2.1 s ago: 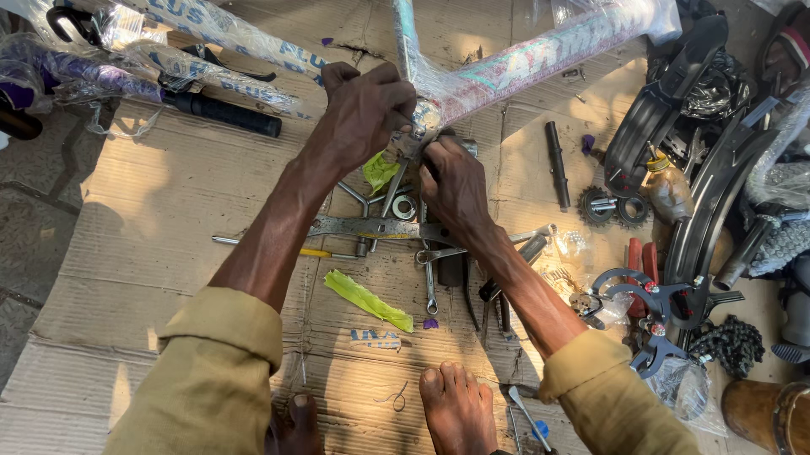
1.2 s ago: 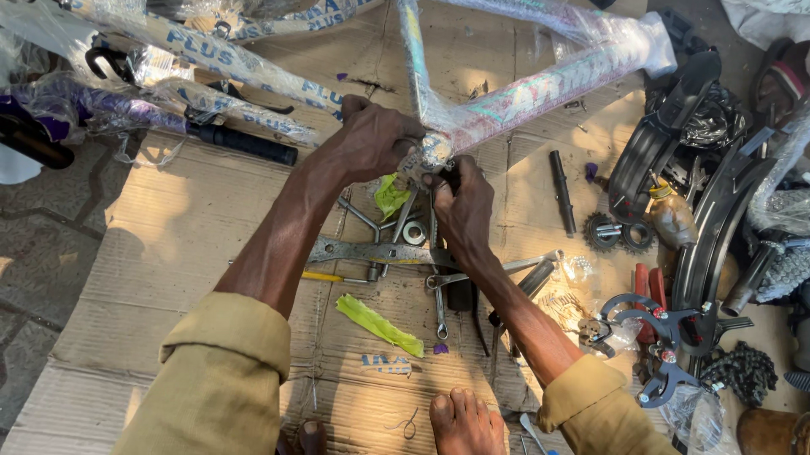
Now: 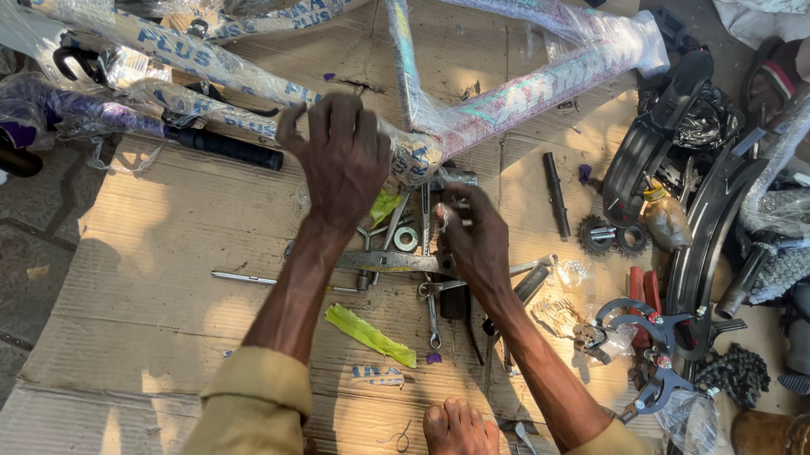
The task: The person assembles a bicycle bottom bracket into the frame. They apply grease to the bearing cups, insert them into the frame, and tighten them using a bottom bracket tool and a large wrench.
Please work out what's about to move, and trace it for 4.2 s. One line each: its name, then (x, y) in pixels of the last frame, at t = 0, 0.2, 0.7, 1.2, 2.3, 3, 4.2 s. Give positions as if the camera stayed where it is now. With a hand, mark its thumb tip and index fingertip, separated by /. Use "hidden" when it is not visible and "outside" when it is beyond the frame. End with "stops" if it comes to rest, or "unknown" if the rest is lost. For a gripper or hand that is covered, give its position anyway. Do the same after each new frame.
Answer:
plastic-wrapped bicycle frame: (439, 131) (439, 131) (439, 131) (439, 123) (452, 120) (445, 128) (441, 127)
printed paper wrapping strip: (414, 158) (411, 163) (415, 153) (417, 158) (432, 149) hidden hidden
left hand: (372, 126)/(368, 128) (381, 75)/(378, 75) (363, 44)/(361, 28) (414, 136)/(410, 123) (418, 175)/(434, 137) (381, 169)/(376, 156) (373, 147)/(299, 136)
right hand: (442, 211)/(446, 190) (429, 176)/(440, 152) (403, 93)/(393, 97) (474, 92)/(473, 89) (435, 168)/(443, 167) (426, 204)/(439, 201) (438, 171)/(436, 168)

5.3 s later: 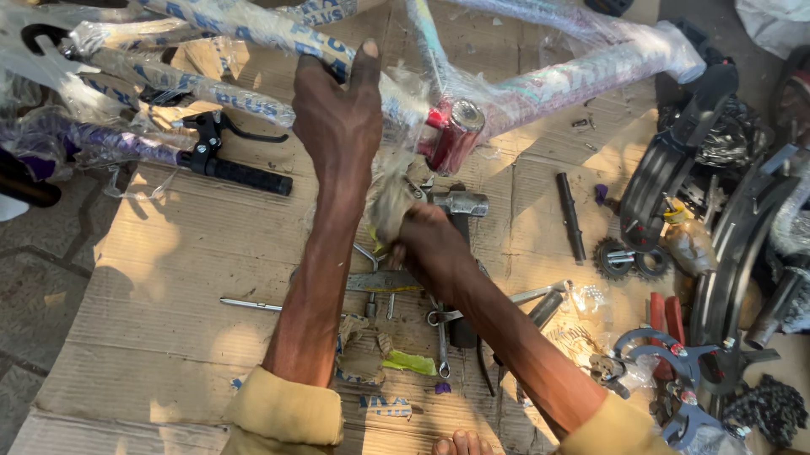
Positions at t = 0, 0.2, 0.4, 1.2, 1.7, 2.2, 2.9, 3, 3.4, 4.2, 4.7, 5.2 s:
plastic-wrapped bicycle frame: (476, 99) (482, 100) (472, 111) (449, 141) (456, 145) (456, 145) (439, 148) (439, 151) (440, 150) (444, 150) (448, 147) (456, 147)
printed paper wrapping strip: (392, 209) (301, 414) stops
black bearing cup: (466, 115) (466, 115) (466, 115) (466, 115) (466, 115) (466, 115) (466, 115) (466, 115) (466, 115) (466, 115) (430, 179) (437, 175)
left hand: (372, 48)/(352, 82) (374, 55)/(355, 85) (366, 76)/(346, 99) (397, 186)/(423, 162) (406, 152)/(423, 161) (416, 187)/(414, 172) (412, 210)/(405, 206) (411, 207)/(407, 204) (424, 213)/(418, 218) (456, 220)/(477, 205) (405, 188)/(422, 162) (418, 180)/(426, 184)
right hand: (383, 227)/(378, 229) (399, 248)/(402, 233) (465, 195)/(482, 169) (451, 177)/(448, 175) (450, 192)/(452, 174) (427, 200)/(453, 192) (462, 176)/(453, 167) (463, 179)/(453, 170) (460, 178)/(456, 168) (444, 216)/(445, 196) (422, 208)/(440, 207) (504, 180)/(504, 190)

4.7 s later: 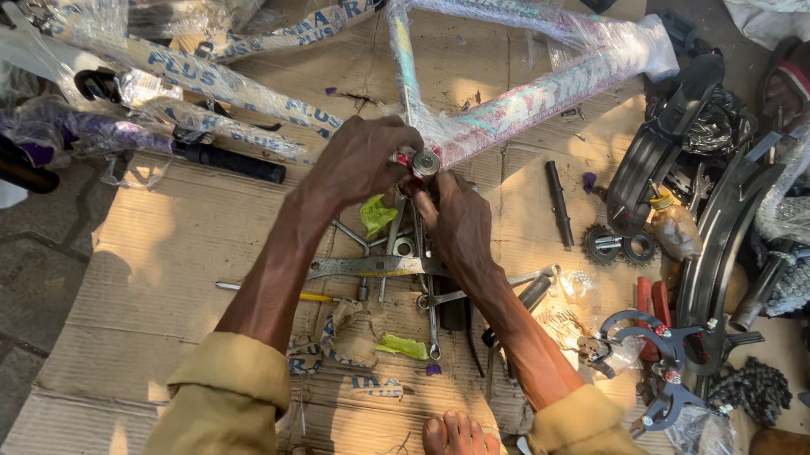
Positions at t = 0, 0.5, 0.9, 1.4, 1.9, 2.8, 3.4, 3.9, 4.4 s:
plastic-wrapped bicycle frame: (443, 136) (451, 136) (457, 133) (445, 134) (457, 138) (453, 137) (455, 140) stops
dark metal tube: (526, 298) (526, 298) (526, 298) (526, 298) (526, 298) (526, 298) (526, 298) (569, 335) hidden
left hand: (403, 174)/(418, 149) (415, 166)/(422, 170) (428, 130)/(430, 125) (396, 111)/(391, 106) (429, 142)/(435, 141) (439, 189)/(434, 160) (435, 182)/(448, 161) (433, 192)/(446, 152) (435, 191)/(432, 159)
right hand: (419, 194)/(436, 193) (496, 168)/(496, 177) (422, 174)/(438, 158) (416, 196)/(432, 197) (472, 167)/(469, 178) (454, 209)/(461, 203) (481, 281)/(477, 273) (545, 336)/(525, 305) (629, 270)/(619, 257)

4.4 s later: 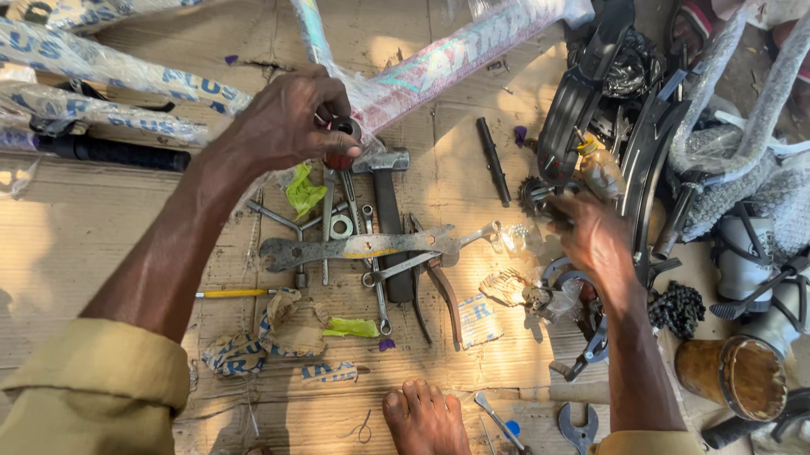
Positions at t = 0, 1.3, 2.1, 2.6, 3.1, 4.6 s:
black bottom bracket spindle: (494, 161) (492, 150) (497, 117) stops
left hand: (352, 157)/(344, 121) (337, 149)/(353, 124) (344, 150)/(342, 121) (346, 149)/(341, 119) (353, 149)/(361, 120) (348, 149)/(361, 121)
right hand: (553, 215)/(544, 204) (496, 159)/(492, 156) (509, 130)/(506, 102) (480, 121)/(465, 107) (429, 128)/(427, 118) (549, 199)/(553, 195)

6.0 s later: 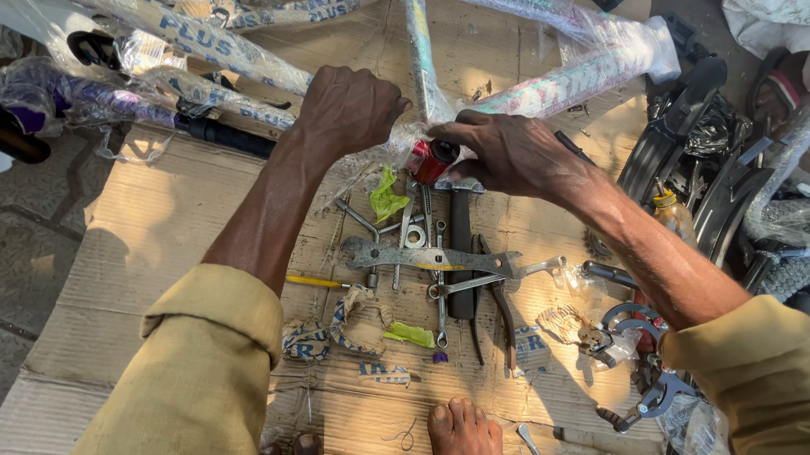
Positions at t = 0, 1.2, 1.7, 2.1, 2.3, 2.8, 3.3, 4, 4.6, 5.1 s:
plastic-wrapped bicycle frame: (456, 116) (451, 123) (476, 135) stops
black bearing cup: (444, 149) (439, 149) (444, 126) (382, 156) (387, 150) (402, 136) (426, 155) (425, 164) (456, 191) (479, 168)
open brown grease jar: outside outside outside outside outside outside (584, 200) (573, 189) (549, 217) (549, 217)
left hand: (406, 105)/(367, 123) (403, 106)/(368, 123) (386, 44)/(402, 53) (388, 127)/(382, 112) (404, 119)/(389, 109) (399, 104)/(406, 131) (420, 115)/(440, 156) (416, 130)/(436, 170) (449, 161)/(464, 197) (463, 146)/(492, 163)
right hand: (444, 180)/(441, 138) (437, 141)/(477, 156) (451, 151)/(461, 94) (714, 276)/(790, 269) (480, 410)/(501, 392) (434, 421)/(451, 406) (536, 206)/(627, 153) (544, 245)/(579, 139) (544, 278)/(596, 181) (608, 223)/(617, 203)

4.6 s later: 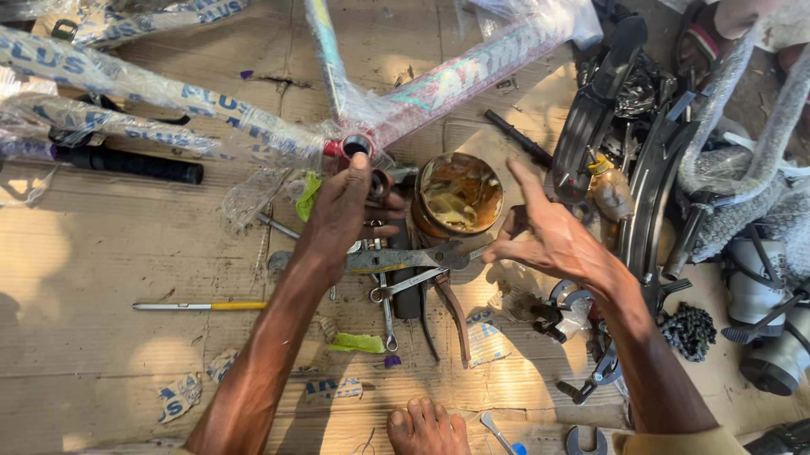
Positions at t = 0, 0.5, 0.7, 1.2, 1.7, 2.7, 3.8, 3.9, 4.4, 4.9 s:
black bearing cup: (376, 186) (396, 157) (397, 176) (414, 189) (413, 188) (411, 185) (405, 184) (406, 183) (397, 178) (395, 178)
left hand: (359, 155)/(388, 190) (371, 136)/(411, 149) (370, 157)/(409, 172) (389, 172)/(429, 186) (398, 165)/(405, 162) (380, 185)/(414, 187) (399, 212)/(395, 158) (400, 209)/(399, 162) (390, 196)/(384, 153) (401, 202)/(387, 164)
right hand: (482, 262)/(521, 154) (538, 195)/(546, 172) (513, 244)/(510, 185) (485, 218)/(443, 210) (493, 250)/(463, 186) (453, 264)/(426, 216) (424, 252)/(423, 189) (410, 256)/(412, 190) (446, 239)/(415, 183) (426, 232)/(402, 185)

